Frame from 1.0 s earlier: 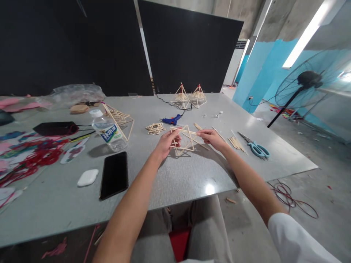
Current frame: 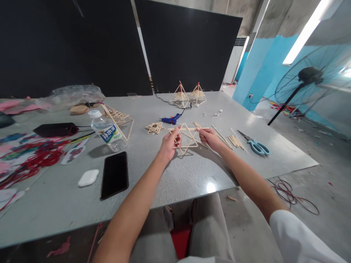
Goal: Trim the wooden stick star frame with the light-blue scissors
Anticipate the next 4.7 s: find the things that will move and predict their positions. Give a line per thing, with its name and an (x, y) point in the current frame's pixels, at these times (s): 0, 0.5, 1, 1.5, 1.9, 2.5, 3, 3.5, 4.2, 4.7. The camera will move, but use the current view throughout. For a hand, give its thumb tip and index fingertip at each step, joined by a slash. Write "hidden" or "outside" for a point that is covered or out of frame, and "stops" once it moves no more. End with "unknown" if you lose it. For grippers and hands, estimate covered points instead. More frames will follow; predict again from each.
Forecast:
wooden stick star frame: (185, 137) (187, 138) (188, 139) (194, 148) (192, 142) (182, 140) (189, 131) (185, 135) stops
left hand: (182, 126)/(180, 129) (182, 127)/(180, 131) (177, 130)/(188, 132) (196, 137)/(198, 150) (198, 137)/(194, 147) (194, 145)/(190, 148) (192, 138)/(190, 136) (196, 142)/(194, 142) (197, 141)/(196, 141) (199, 142)/(198, 142)
right hand: (196, 129)/(196, 134) (196, 129)/(193, 130) (197, 128)/(196, 130) (195, 136)/(196, 136) (196, 130)/(194, 131) (188, 137)/(192, 140) (198, 127)/(196, 131) (193, 133)/(192, 137) stops

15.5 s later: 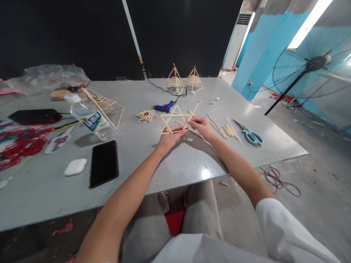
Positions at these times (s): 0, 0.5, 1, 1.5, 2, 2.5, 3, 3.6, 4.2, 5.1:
wooden stick star frame: (177, 122) (175, 122) (175, 123) (176, 123) (171, 125) (169, 124) (169, 125) (172, 122) (171, 122) (147, 121)
light-blue scissors: (248, 134) (248, 134) (248, 134) (248, 134) (248, 134) (248, 134) (248, 134) (248, 134) (249, 133) (247, 125)
left hand: (190, 130)/(187, 128) (188, 130)/(185, 122) (187, 129)/(185, 122) (187, 129)/(185, 123) (179, 134)/(182, 128) (176, 136)/(180, 129) (176, 136)/(179, 129) (184, 131)/(183, 125) (182, 130)/(180, 123) (158, 135)/(159, 128)
right hand: (185, 120)/(189, 125) (185, 121)/(187, 124) (186, 119)/(186, 124) (187, 120)/(186, 124) (182, 126)/(187, 131) (180, 129)/(186, 133) (180, 130)/(188, 135) (185, 117)/(184, 127) (243, 138)/(246, 133) (236, 130)/(236, 130)

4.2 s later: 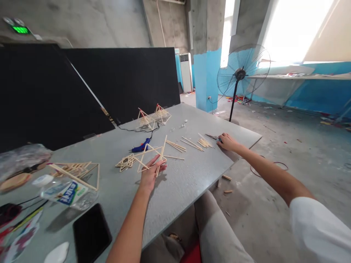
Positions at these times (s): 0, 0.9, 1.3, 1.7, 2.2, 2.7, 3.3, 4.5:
wooden stick star frame: (151, 159) (128, 168) (108, 173) (113, 175) (119, 176) (120, 176) (119, 176) (122, 176)
light-blue scissors: (218, 139) (211, 135) (157, 157) (150, 169) (146, 174) stops
left hand: (163, 162)/(160, 155) (142, 176)/(142, 169) (123, 179)/(126, 171) (126, 184)/(132, 174) (130, 188)/(136, 175) (130, 188)/(136, 176) (130, 187)/(137, 175) (133, 186)/(138, 173)
right hand: (217, 144)/(218, 139) (206, 142)/(208, 140) (153, 167)/(162, 165) (154, 182)/(161, 178) (151, 187)/(158, 182) (149, 186)/(158, 182) (149, 188)/(160, 182) (149, 182)/(161, 185)

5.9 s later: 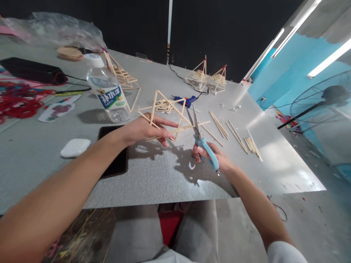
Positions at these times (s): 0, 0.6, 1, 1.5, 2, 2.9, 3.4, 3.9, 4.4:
right hand: (195, 148)/(198, 156) (195, 149)/(198, 156) (195, 149)/(197, 156) (193, 149)/(199, 158) (194, 149)/(198, 157) (193, 149)/(186, 151) (194, 151)/(187, 155) (189, 152)/(192, 157) (192, 158)/(185, 157)

